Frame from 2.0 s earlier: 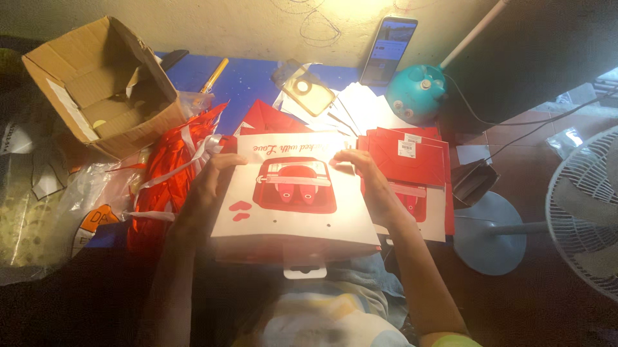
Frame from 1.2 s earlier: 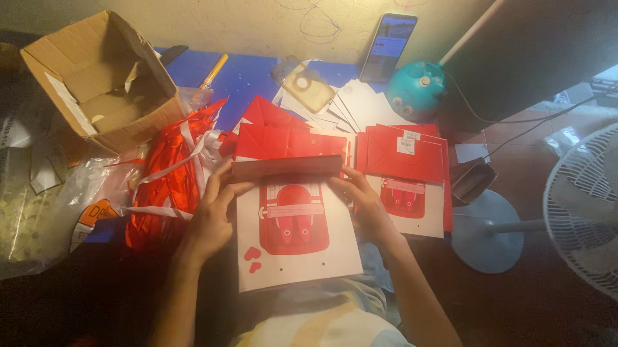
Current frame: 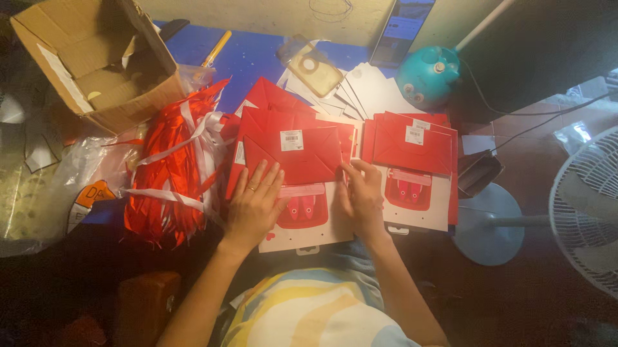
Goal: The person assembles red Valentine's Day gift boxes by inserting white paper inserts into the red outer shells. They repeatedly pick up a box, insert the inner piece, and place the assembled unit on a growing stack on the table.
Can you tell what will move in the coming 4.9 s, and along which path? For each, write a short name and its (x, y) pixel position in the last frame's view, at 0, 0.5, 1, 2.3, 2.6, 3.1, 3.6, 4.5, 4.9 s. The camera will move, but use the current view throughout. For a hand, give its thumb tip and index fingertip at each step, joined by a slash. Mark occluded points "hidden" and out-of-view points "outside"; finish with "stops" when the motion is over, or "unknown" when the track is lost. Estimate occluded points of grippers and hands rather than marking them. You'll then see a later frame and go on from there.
white and red gift bag with backpack print: (297, 188) (303, 186) (417, 171) (409, 176) stops
red Valentine's gift bag with gold hearts: (238, 159) (238, 159) (238, 159) (293, 139) (270, 135) (276, 154) (278, 166) (308, 175) (306, 174)
white paper insert: hidden hidden hidden hidden hidden (370, 90) (361, 91) (344, 102) (343, 112)
left hand: (288, 198)/(280, 172) (291, 200)/(282, 173) (320, 206)/(323, 190) (263, 162)/(268, 146) (219, 148)/(230, 119) (215, 140)/(217, 134) (224, 150)/(223, 142) (297, 134)/(305, 124) (289, 129)/(297, 127)
right hand: (343, 187)/(343, 167) (346, 217)/(353, 199) (470, 199)/(469, 192) (284, 201)/(295, 185) (281, 186)/(272, 172) (368, 101)/(386, 86) (378, 93)/(385, 79) (370, 109)/(369, 113) (368, 119)/(366, 125)

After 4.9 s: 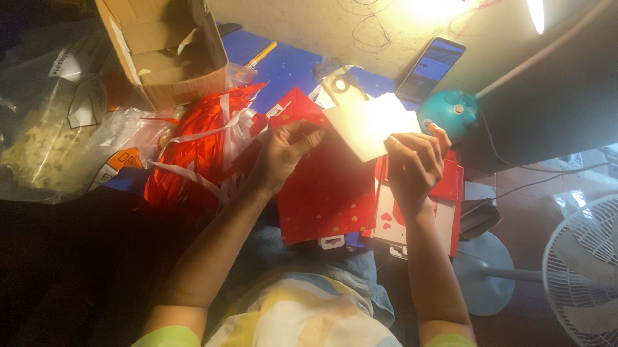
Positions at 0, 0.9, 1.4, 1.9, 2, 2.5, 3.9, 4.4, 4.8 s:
red Valentine's gift bag with gold hearts: (325, 178) (327, 169) (324, 173) (329, 137) (334, 134) (345, 139) (328, 148) (335, 150) (336, 119)
white paper insert: (372, 128) (399, 143) (399, 160) (361, 229) (368, 244) (343, 206) hidden hidden hidden
left hand: (321, 133)/(327, 133) (238, 248)/(242, 234) (309, 228)/(320, 202) (311, 154)/(323, 141) (316, 144)/(329, 130) (324, 131)/(336, 117) (306, 91)/(315, 80) (303, 93)/(300, 68) (294, 145)/(273, 95)
right hand: (392, 139)/(391, 143) (414, 157)/(416, 159) (419, 166)/(426, 173) (389, 239)/(410, 234) (387, 247)/(408, 244) (393, 199)/(397, 200) (309, 172)/(300, 166) (308, 170)/(301, 162) (418, 160)/(429, 127)

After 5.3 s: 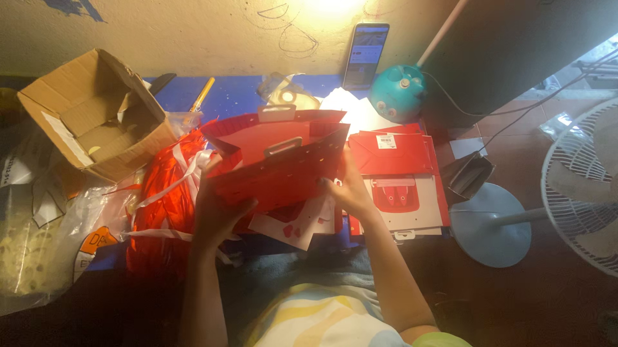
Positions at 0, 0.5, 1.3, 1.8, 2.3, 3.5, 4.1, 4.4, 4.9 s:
red Valentine's gift bag with gold hearts: (278, 162) (280, 164) (293, 198) (295, 208) (291, 207) (307, 228) (297, 221) (299, 227) (285, 231)
left hand: (253, 203)/(232, 168) (257, 198)/(231, 157) (233, 195)/(244, 169) (249, 187)/(233, 166) (249, 182)/(242, 181) (277, 207)/(276, 194) (257, 224)/(256, 214) (268, 248)/(275, 212) (253, 214)/(255, 199)
right hand: (321, 178)/(335, 139) (317, 183)/(317, 157) (324, 191)/(321, 168) (332, 190)/(329, 169) (336, 179)/(340, 159) (338, 174)/(332, 159) (343, 159)/(335, 154) (329, 168)/(319, 157) (329, 171)/(329, 151)

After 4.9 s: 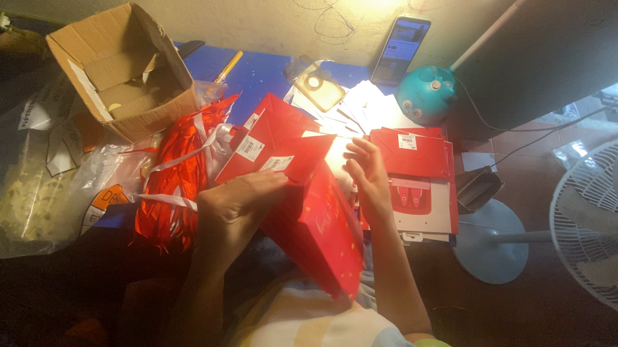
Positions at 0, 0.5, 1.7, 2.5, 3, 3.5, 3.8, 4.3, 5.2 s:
red Valentine's gift bag with gold hearts: (311, 212) (314, 188) (298, 155) (305, 165) (409, 179) (409, 181) stops
white and red gift bag with backpack print: (276, 154) (276, 154) (276, 154) (276, 154) (276, 154) (291, 162) (290, 161) (287, 161) (287, 174)
left hand: (275, 192)/(281, 177) (296, 183)/(301, 156) (315, 228)/(276, 145) (250, 173)/(215, 118) (355, 198)/(356, 161) (323, 221)/(314, 175) (319, 221)/(311, 179) (306, 198)/(303, 201) (215, 144)/(226, 118)
right hand: (350, 162)/(352, 142) (355, 198)/(340, 184) (297, 234)/(311, 179) (344, 182)/(350, 163) (441, 199)/(449, 187) (414, 183)/(418, 173) (353, 191)/(351, 182) (321, 207)/(317, 201) (305, 207)/(290, 195)

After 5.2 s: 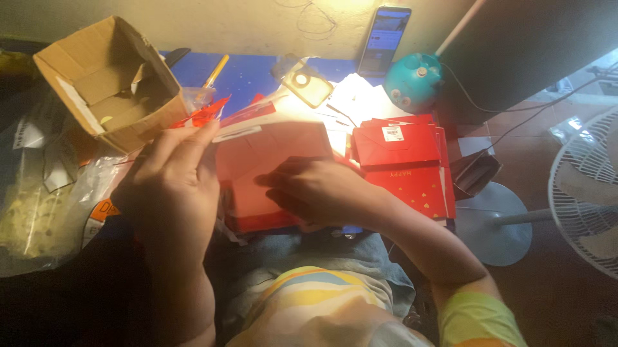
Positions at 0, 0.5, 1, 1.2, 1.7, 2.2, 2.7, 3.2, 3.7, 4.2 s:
white and red gift bag with backpack print: (275, 169) (281, 179) (287, 182) (286, 182) (291, 183) (290, 185) (290, 183) (282, 169) (292, 152) (309, 175)
white paper insert: hidden (367, 102) (364, 102) (365, 99) (365, 85) (352, 109) (363, 115) (364, 195) (298, 227) (315, 186)
left hand: (202, 145)/(209, 119) (214, 152)/(216, 157) (222, 161)/(229, 153) (225, 160)/(230, 155) (232, 163)/(237, 159) (235, 163)/(243, 161) (235, 164)/(244, 161) (248, 160)/(252, 146) (267, 188)/(252, 124) (277, 202)/(289, 135)
right hand: (299, 202)/(283, 190) (374, 107)/(384, 101) (367, 115)/(387, 98) (376, 93)/(388, 89) (385, 61)/(384, 65) (367, 110)/(373, 91) (378, 104)/(382, 95) (412, 169)/(395, 166) (351, 223)/(358, 215) (344, 184)/(339, 174)

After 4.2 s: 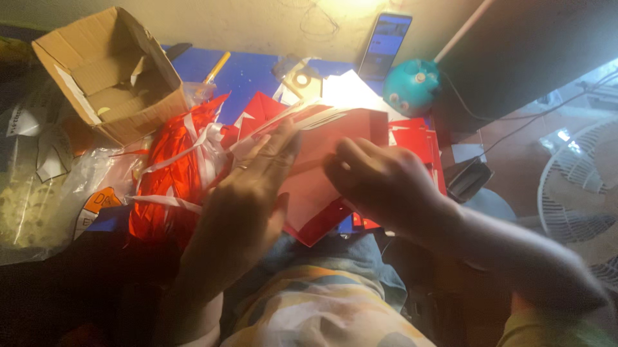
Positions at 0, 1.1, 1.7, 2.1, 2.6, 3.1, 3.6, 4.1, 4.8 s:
white and red gift bag with backpack print: (309, 172) (315, 174) (317, 173) (309, 130) (299, 152) (297, 165) (291, 143) (288, 160) (289, 164)
left hand: (277, 197)/(292, 131) (278, 195)/(301, 134) (283, 194)/(292, 135) (248, 151)/(243, 117) (261, 181)/(221, 137) (257, 178)/(246, 150) (250, 170)/(249, 159) (229, 168)/(245, 155) (306, 184)/(290, 153)
right hand: (343, 182)/(339, 172) (297, 166)/(287, 155) (296, 170)/(280, 153) (425, 165)/(425, 126) (346, 168)/(372, 128) (329, 176)/(335, 154) (339, 170)/(338, 152) (349, 165)/(340, 152) (324, 177)/(328, 150)

